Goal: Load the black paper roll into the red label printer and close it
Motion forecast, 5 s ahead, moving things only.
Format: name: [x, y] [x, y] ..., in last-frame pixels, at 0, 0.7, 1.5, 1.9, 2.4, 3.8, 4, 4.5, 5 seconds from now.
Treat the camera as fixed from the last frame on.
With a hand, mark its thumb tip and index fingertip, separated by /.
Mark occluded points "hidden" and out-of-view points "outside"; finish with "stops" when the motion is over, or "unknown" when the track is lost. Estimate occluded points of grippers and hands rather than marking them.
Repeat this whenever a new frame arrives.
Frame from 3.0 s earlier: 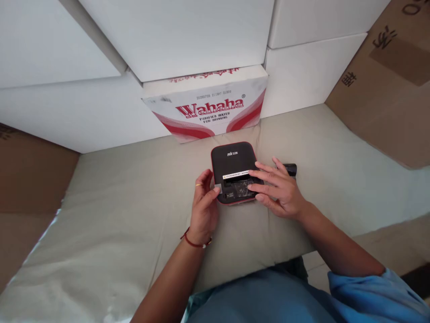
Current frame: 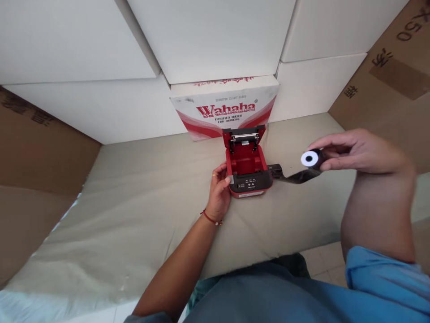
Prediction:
left hand: [229, 177]/[226, 166] [228, 178]/[226, 166] [242, 191]/[249, 182] [244, 193]/[250, 183] [240, 189]/[244, 178] [246, 194]/[252, 185] [232, 188]/[223, 177] [212, 173]/[210, 171] [223, 165]/[217, 163]

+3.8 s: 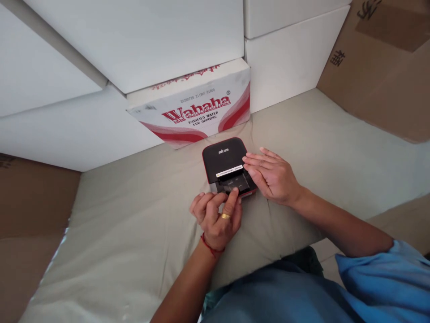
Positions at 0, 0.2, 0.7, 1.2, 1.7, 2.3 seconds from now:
left hand: [234, 199]/[236, 190] [215, 198]/[202, 188] [191, 185]/[190, 182] [201, 174]/[197, 171] [216, 178]/[197, 165] [211, 186]/[204, 168]
right hand: [250, 169]/[238, 169] [252, 167]/[240, 166] [246, 170]/[239, 168] [248, 171]/[239, 170] [249, 172]/[238, 170] [244, 191]/[233, 181]

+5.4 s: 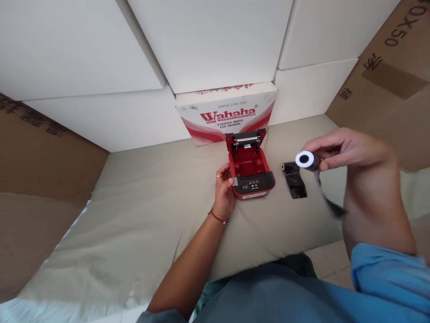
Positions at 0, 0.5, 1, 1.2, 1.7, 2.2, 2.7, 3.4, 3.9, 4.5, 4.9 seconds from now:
black paper roll: [308, 161] [249, 167] stops
left hand: [232, 177]/[229, 167] [233, 178]/[229, 167] [233, 177]/[230, 166] [233, 177]/[230, 166] [236, 178]/[231, 166] [251, 183]/[233, 167] [251, 184]/[229, 170] [225, 167]/[222, 169] [237, 170]/[229, 167] [236, 183]/[225, 167] [238, 182]/[229, 170]
right hand: [311, 166]/[298, 156] [255, 166]/[247, 165] [253, 162]/[249, 167] [253, 164]/[245, 165] [265, 189]/[255, 189] [278, 149]/[266, 146] [278, 143]/[258, 149] [267, 166]/[257, 169] [265, 194]/[254, 185] [266, 191]/[256, 186] [265, 183]/[258, 177]

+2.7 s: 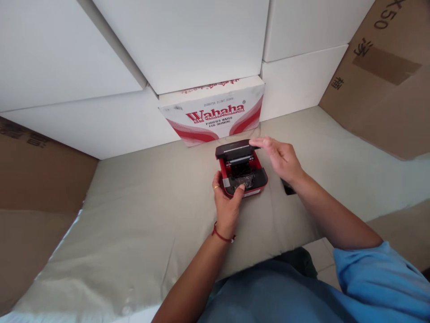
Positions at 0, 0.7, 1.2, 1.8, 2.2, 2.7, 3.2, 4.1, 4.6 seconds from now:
black paper roll: [241, 170] [241, 170] [241, 170] [241, 170] [241, 170] [241, 170] [239, 170] [266, 167] [266, 167]
black paper roll: [288, 186] [288, 186] [288, 186] [288, 186] [288, 186] [288, 186] [288, 186] [290, 167] [245, 163]
left hand: [242, 183]/[220, 171] [214, 169]/[212, 171] [227, 170]/[219, 168] [226, 183]/[215, 168] [228, 182]/[220, 171] [224, 179]/[216, 167] [222, 180]/[218, 171] [220, 179]/[216, 175] [231, 192]/[225, 179]
right hand: [263, 140]/[246, 147] [256, 164]/[247, 168] [256, 193]/[245, 184] [257, 190]/[247, 185] [255, 182]/[248, 177] [244, 149]/[241, 154] [243, 161]/[240, 167] [290, 170]/[284, 164] [246, 166]/[236, 160]

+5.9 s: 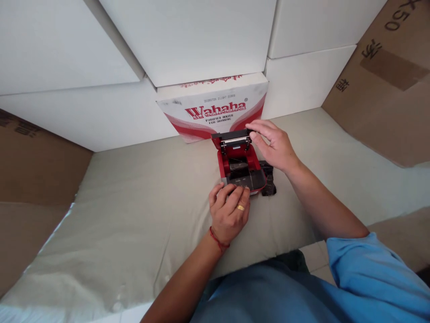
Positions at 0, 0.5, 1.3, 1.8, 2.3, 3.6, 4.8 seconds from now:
black paper roll: [267, 170] [267, 170] [267, 170] [267, 170] [267, 170] [267, 170] [249, 166]
black paper roll: [239, 165] hidden hidden hidden hidden [249, 162] [282, 184]
left hand: [244, 195]/[255, 187] [243, 195]/[253, 188] [233, 199]/[227, 186] [222, 182]/[219, 163] [228, 183]/[217, 157] [227, 183]/[220, 159] [228, 183]/[219, 160]
right hand: [250, 133]/[241, 126] [253, 172]/[243, 167] [252, 193]/[242, 186] [258, 187]/[247, 185] [258, 188]/[248, 184] [258, 166]/[251, 156] [252, 171]/[242, 162]

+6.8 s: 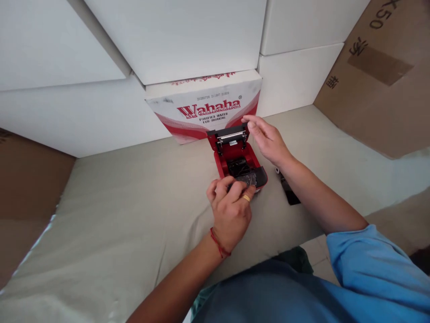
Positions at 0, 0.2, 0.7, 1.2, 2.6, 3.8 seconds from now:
black paper roll: [286, 182] [286, 182] [286, 182] [286, 182] [286, 182] [286, 170]
left hand: [243, 191]/[256, 189] [248, 195]/[257, 187] [246, 197]/[255, 188] [242, 201]/[251, 188] [213, 176]/[212, 167] [215, 173]/[214, 170]
right hand: [246, 121]/[237, 120] [252, 129]/[239, 123] [249, 168]/[241, 163] [256, 172]/[241, 166] [244, 163]/[241, 169] [273, 162]/[267, 155]

